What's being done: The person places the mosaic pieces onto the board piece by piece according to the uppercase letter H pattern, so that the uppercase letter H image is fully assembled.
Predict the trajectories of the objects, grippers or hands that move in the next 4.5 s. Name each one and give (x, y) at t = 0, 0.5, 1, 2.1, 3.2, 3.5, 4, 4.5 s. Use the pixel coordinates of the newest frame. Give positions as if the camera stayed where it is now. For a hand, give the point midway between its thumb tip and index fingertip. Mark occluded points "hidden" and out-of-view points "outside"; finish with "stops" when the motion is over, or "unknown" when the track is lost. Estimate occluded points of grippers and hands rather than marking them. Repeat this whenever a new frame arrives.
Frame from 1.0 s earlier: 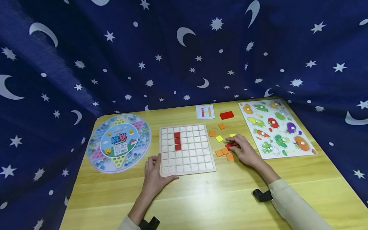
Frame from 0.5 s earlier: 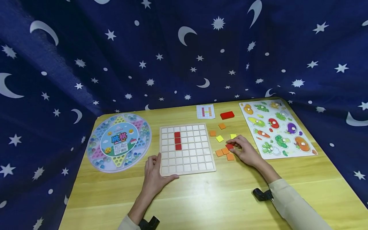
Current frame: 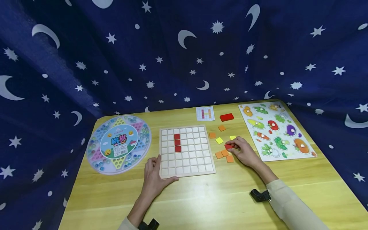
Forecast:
red square tile: (228, 146) (228, 146) (228, 146) (228, 146) (216, 142) (205, 145) (192, 149) (179, 157)
right hand: (232, 148) (232, 148) (232, 148) (233, 148) (220, 144) (208, 147) (195, 151) (182, 160)

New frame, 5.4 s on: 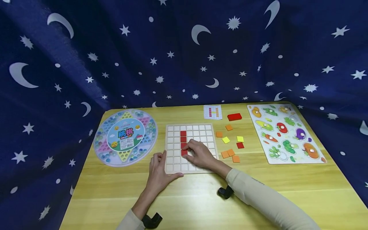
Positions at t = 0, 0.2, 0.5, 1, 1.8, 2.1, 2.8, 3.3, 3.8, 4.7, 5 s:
right hand: (186, 155) (186, 155) (186, 155) (186, 155) (186, 155) (187, 155) (227, 148) (243, 147) stops

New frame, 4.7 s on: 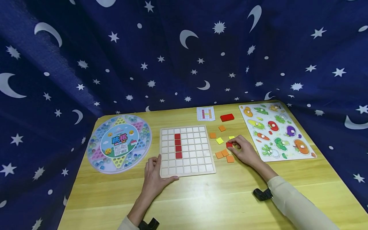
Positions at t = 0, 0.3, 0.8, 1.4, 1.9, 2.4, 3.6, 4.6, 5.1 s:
red square tile: (229, 144) (229, 144) (229, 144) (229, 144) (229, 144) (219, 143) (179, 160) stops
right hand: (234, 147) (233, 147) (233, 147) (233, 146) (233, 146) (222, 144) (182, 161) (181, 165) (181, 165)

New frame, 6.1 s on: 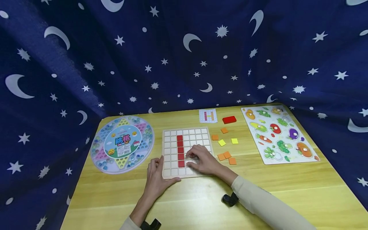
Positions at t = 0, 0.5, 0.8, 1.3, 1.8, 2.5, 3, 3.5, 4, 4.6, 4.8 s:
yellow square tile: (222, 142) (222, 142) (222, 142) (222, 142) (222, 142) (222, 142) (222, 141) (222, 140) (213, 141) (193, 147) (186, 150)
right hand: (191, 163) (219, 146) (225, 143) (225, 144) (225, 144) (226, 144) (225, 144) (225, 143) (216, 143) (196, 151) (190, 153)

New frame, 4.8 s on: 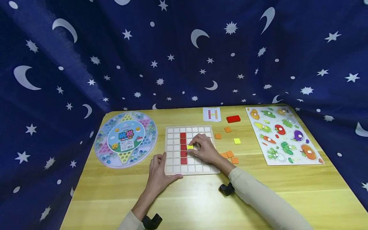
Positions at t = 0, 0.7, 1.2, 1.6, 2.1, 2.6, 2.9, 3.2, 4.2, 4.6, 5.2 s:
right hand: (193, 151) (192, 149) (193, 149) (193, 149) (193, 149) (198, 148) (215, 145) (230, 142) (240, 140) stops

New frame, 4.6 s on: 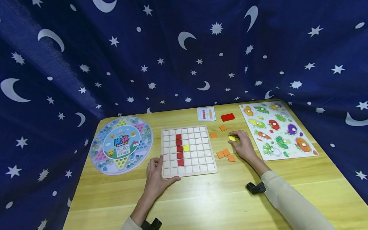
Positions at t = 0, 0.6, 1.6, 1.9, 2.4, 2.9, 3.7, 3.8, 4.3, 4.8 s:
yellow square tile: (232, 139) (232, 138) (232, 139) (226, 137) (202, 141) (193, 146) stops
right hand: (235, 139) (235, 139) (234, 138) (228, 138) (203, 141) (193, 148) (192, 150) (192, 150) (192, 150) (203, 142)

